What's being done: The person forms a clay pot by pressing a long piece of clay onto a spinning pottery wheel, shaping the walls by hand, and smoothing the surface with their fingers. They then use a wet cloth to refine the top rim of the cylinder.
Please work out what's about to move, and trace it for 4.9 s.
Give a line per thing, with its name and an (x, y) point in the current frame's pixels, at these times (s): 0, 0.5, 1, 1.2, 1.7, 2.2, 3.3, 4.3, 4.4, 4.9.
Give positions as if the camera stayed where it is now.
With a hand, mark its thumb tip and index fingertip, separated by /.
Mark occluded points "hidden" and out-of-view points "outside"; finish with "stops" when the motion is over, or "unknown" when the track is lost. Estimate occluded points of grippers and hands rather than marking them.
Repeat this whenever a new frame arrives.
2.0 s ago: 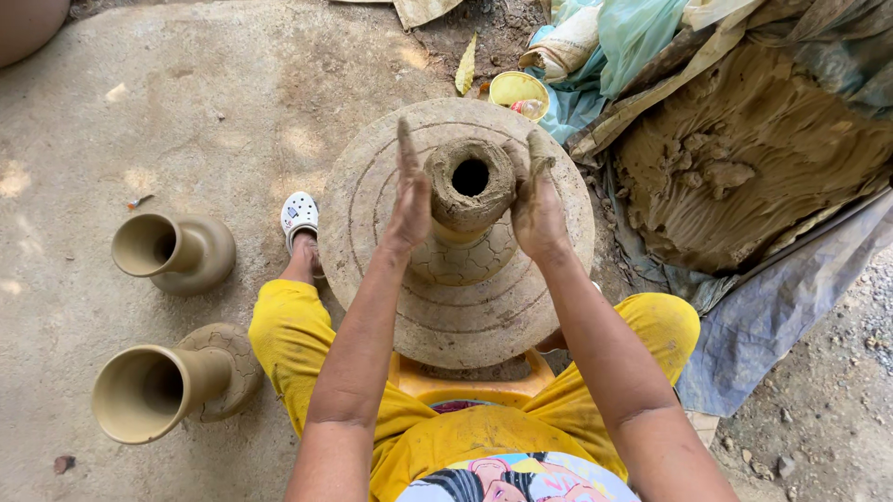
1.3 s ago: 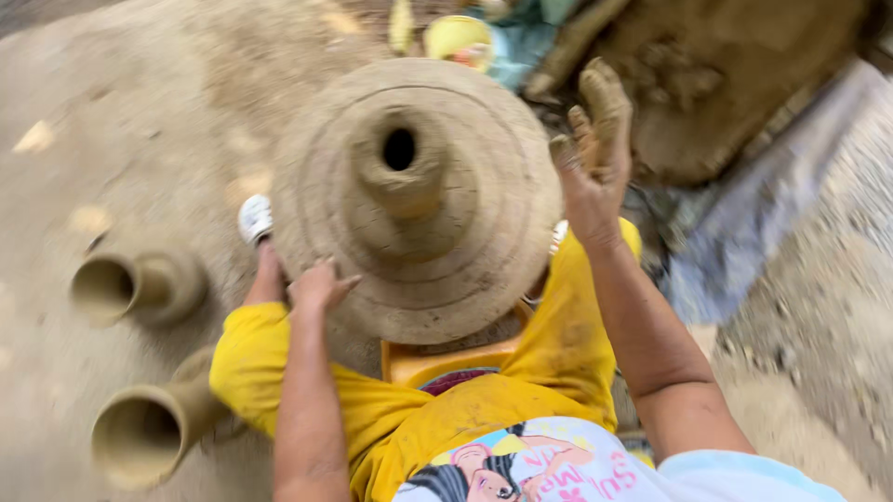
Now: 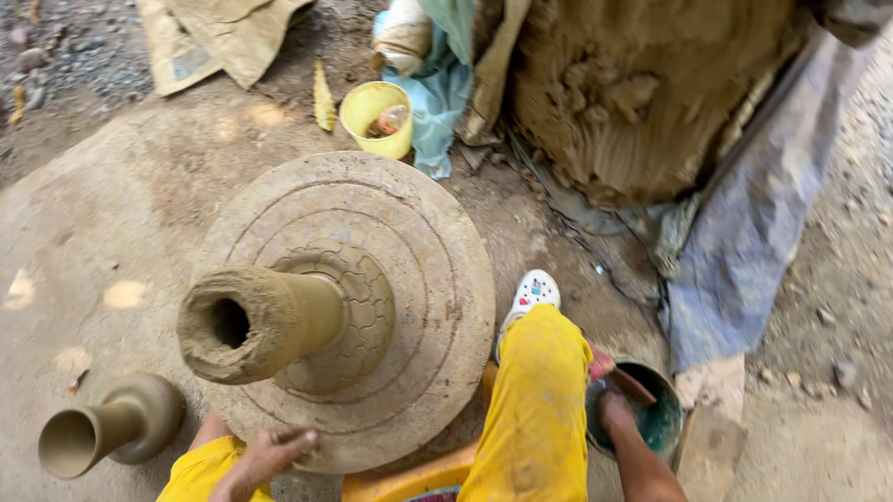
round pottery wheel: (342, 312) (357, 302) (353, 300) (359, 304) (370, 299) (338, 316) (333, 313) (372, 296) (376, 289) (368, 295)
hollow clay cylinder: (260, 321) (273, 310) (259, 306) (257, 318) (138, 405) (249, 322) (268, 320) (265, 321) (259, 317) (263, 329)
left hand: (311, 433)/(310, 431) (226, 370)/(192, 375) (273, 434)/(309, 423) (280, 434)/(270, 451) (238, 369)/(207, 378) (289, 444)/(234, 466) (250, 383)/(193, 400) (272, 395)/(251, 420) (308, 420)/(315, 429) (231, 350)/(208, 363)
right hand: (599, 391)/(597, 396) (599, 385)/(596, 384) (603, 378)/(598, 368) (633, 334)/(624, 317) (233, 376)/(167, 322) (256, 255)/(221, 210) (266, 259)/(236, 214) (253, 252)/(215, 210) (253, 252)/(218, 217) (267, 265)/(234, 229)

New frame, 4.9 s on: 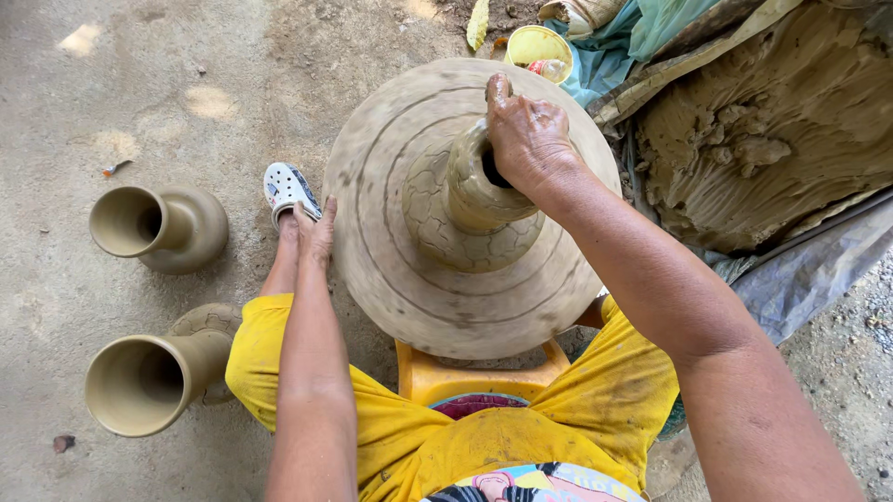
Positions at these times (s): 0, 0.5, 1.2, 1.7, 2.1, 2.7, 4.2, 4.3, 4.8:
round pottery wheel: (472, 211) (467, 206) (463, 213) (471, 209) (466, 210) (455, 208) stops
hollow clay cylinder: (486, 188) (487, 186) (485, 182) (483, 179) (489, 183) (482, 175) (485, 176) (485, 176) (477, 170)
left hand: (337, 198)/(294, 200) (346, 243)/(289, 262) (337, 225)/(283, 223) (410, 309)/(371, 340) (316, 278)/(313, 258) (260, 291)/(286, 264) (267, 291)/(291, 264) stops
right hand: (511, 135)/(507, 88) (513, 137)/(506, 83) (511, 130)/(506, 91) (511, 129)/(509, 89) (518, 142)/(516, 100) (514, 129)/(513, 91) (515, 136)/(516, 79) (523, 129)/(518, 72) (516, 128)/(508, 55)

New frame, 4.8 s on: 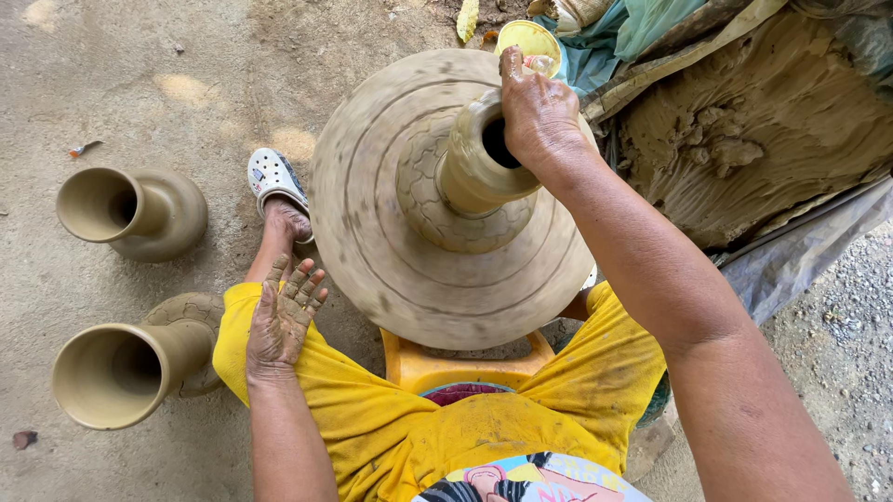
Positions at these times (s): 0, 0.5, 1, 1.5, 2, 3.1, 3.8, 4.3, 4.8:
round pottery wheel: (453, 201) (463, 196) (465, 190) (458, 191) (459, 197) (482, 195) (489, 174) stops
hollow clay cylinder: (483, 163) (487, 167) (494, 166) (494, 162) (491, 160) (517, 171) stops
left hand: (264, 281)/(287, 256) (266, 279)/(288, 253) (267, 274)/(287, 250) (273, 274)/(285, 251) (344, 274)/(314, 269) (382, 179)/(376, 173) (389, 205)/(376, 198) (295, 260)/(281, 246) (399, 306)/(404, 288)
right hand: (525, 122)/(521, 47) (520, 131)/(519, 57) (530, 132)/(531, 52) (533, 132)/(534, 47) (577, 113)/(609, 55) (688, 361)/(692, 347) (676, 339)/(682, 322) (644, 348)/(644, 345) (558, 358)/(554, 354)

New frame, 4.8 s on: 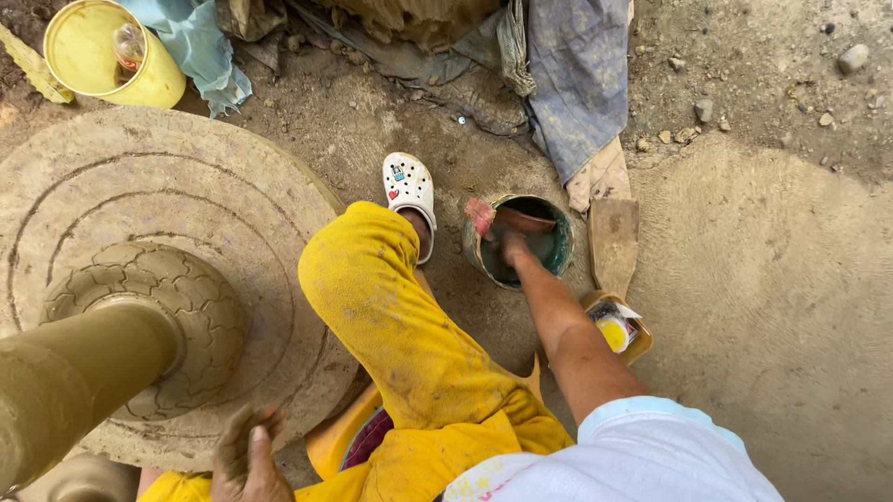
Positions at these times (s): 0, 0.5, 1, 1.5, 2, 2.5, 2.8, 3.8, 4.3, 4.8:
wet red cloth: (479, 215) (495, 216) (511, 217) (527, 218) (520, 225) (512, 233) hidden hidden hidden hidden
left hand: (254, 434)/(245, 416) (439, 227)/(445, 184) (461, 217)/(476, 182) (460, 210)/(473, 176) (434, 208)/(467, 172) (432, 199)/(465, 162) (434, 207)/(463, 170) (446, 207)/(473, 173) (455, 210)/(480, 177) (449, 204)/(473, 170)
right hand: (500, 241)/(497, 238) (503, 250)/(499, 249) (460, 207)/(460, 207) (516, 230)/(518, 211) (478, 240)/(468, 238) (510, 228)/(510, 226) (485, 254)/(488, 256) (499, 233)/(498, 234) (486, 237)/(481, 238) (507, 227)/(503, 225)

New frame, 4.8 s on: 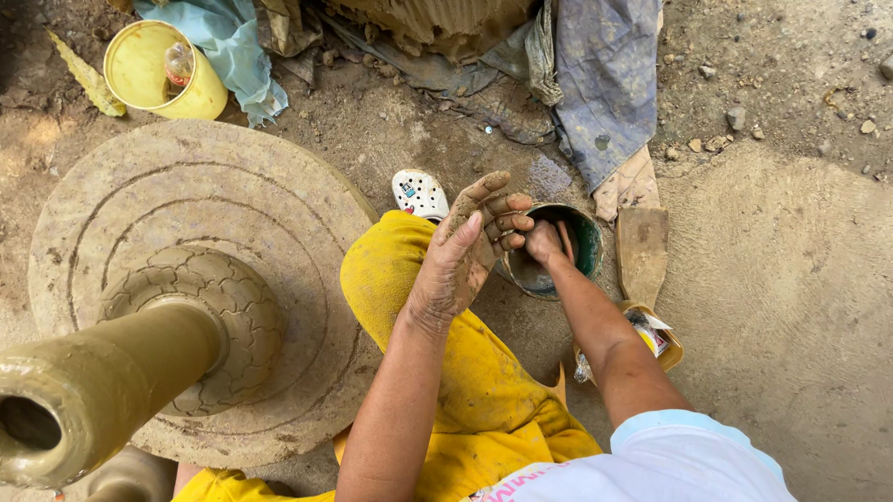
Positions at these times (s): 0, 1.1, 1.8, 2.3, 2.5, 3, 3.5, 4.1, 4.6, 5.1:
wet red cloth: hidden hidden (546, 258) (539, 253) (592, 270) (641, 282) (648, 237) (653, 261) (656, 282) (691, 219)
left hand: (477, 216)/(501, 177) (477, 217)/(500, 181) (468, 200)/(484, 166) (542, 270)/(541, 220) (578, 284)/(596, 233) (659, 325)/(648, 301) (673, 311)/(666, 288) (660, 305)/(689, 276) (657, 301)/(663, 284) (727, 321)/(737, 290)
right hand: (536, 224)/(532, 221) (506, 225)/(496, 220) (566, 230)/(556, 229) (536, 243)/(544, 226) (582, 268)/(597, 241) (569, 307)/(570, 298) (552, 278)/(544, 267) (546, 290)/(556, 249) (587, 293)/(587, 282) (559, 270)/(555, 270)

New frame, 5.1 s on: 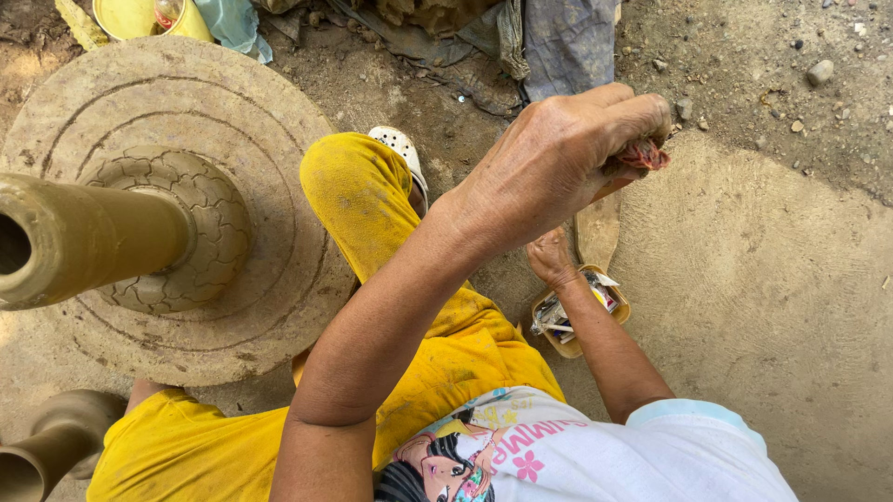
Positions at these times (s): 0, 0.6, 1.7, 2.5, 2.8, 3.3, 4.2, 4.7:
round pottery wheel: (174, 212) (174, 212) (174, 212) (174, 212) (174, 212) (174, 212) (275, 199) (268, 205)
hollow clay cylinder: (84, 237) (84, 237) (84, 237) (84, 237) (84, 237) (84, 237) (133, 230) (143, 223)
wet red cloth: (640, 155) (629, 128) (664, 73) outside outside outside outside (3, 142)
left hand: (648, 176)/(652, 137) (634, 154)/(644, 102) (671, 80)/(668, 42) (88, 173)/outside outside outside (215, 313)/(205, 337) (198, 331)/(181, 365)
right hand: (529, 232)/(525, 233) (530, 208)/(527, 196) (562, 174)/(563, 147) outside outside outside (86, 189)/(69, 170) (103, 181)/(90, 166)

